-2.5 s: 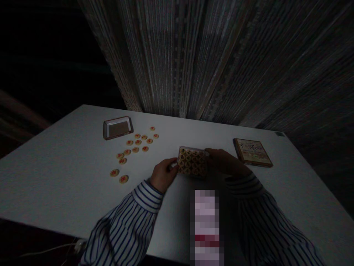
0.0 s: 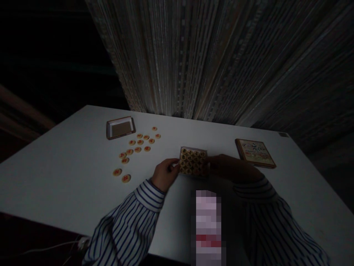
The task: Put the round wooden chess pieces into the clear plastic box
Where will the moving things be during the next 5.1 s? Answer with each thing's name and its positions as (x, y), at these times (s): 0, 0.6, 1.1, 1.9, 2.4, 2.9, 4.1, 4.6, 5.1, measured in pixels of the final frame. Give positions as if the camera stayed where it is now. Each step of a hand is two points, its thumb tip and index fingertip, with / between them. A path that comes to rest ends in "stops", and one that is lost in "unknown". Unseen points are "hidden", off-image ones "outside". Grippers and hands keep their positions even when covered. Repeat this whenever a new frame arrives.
left hand: (178, 166)/(179, 161) (175, 162)/(177, 160) (174, 162)/(175, 161) (170, 161)/(171, 158) (170, 161)/(171, 159) (170, 162)/(172, 159) (168, 164)/(170, 156) (145, 140)/(147, 138) (144, 142)/(149, 141)
right hand: (205, 171)/(201, 170) (208, 163)/(203, 162) (207, 161)/(200, 159) (201, 163)/(197, 163) (198, 166)/(193, 163) (194, 160)/(191, 159) (201, 159)/(192, 158) (186, 150)/(178, 149) (165, 146)/(161, 140)

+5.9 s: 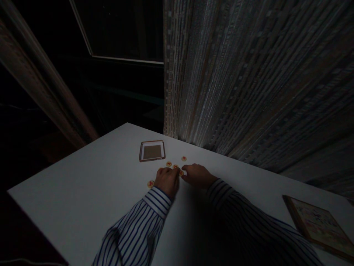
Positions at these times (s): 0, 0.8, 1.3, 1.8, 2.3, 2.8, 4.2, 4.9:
round wooden chess piece with red character: (181, 173) (182, 173) (183, 171) (187, 174) (193, 178) (203, 182) (220, 192) (219, 196)
left hand: (176, 177)/(179, 170) (175, 175)/(180, 168) (175, 171)/(179, 166) (180, 172)/(184, 166) (186, 179)/(190, 172) (194, 184)/(200, 177) (218, 193)/(217, 186) (221, 200)/(215, 191)
right hand: (183, 175)/(183, 171) (182, 174)/(183, 172) (183, 172)/(185, 171) (188, 176)/(188, 173) (196, 183)/(193, 177) (205, 188)/(202, 179) (223, 197)/(219, 190) (222, 199)/(217, 196)

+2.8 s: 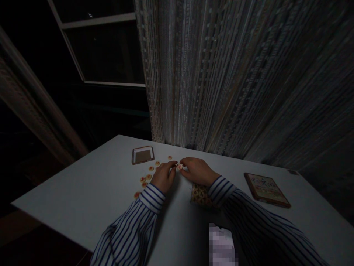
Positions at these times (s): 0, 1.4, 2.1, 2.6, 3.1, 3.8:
round wooden chess piece with red character: (180, 166) (193, 172) (193, 175) stops
left hand: (174, 168)/(178, 163) (191, 172)/(191, 169) (193, 177)/(191, 174) stops
right hand: (181, 169)/(180, 165) (194, 174)/(192, 171) (195, 177)/(193, 177) stops

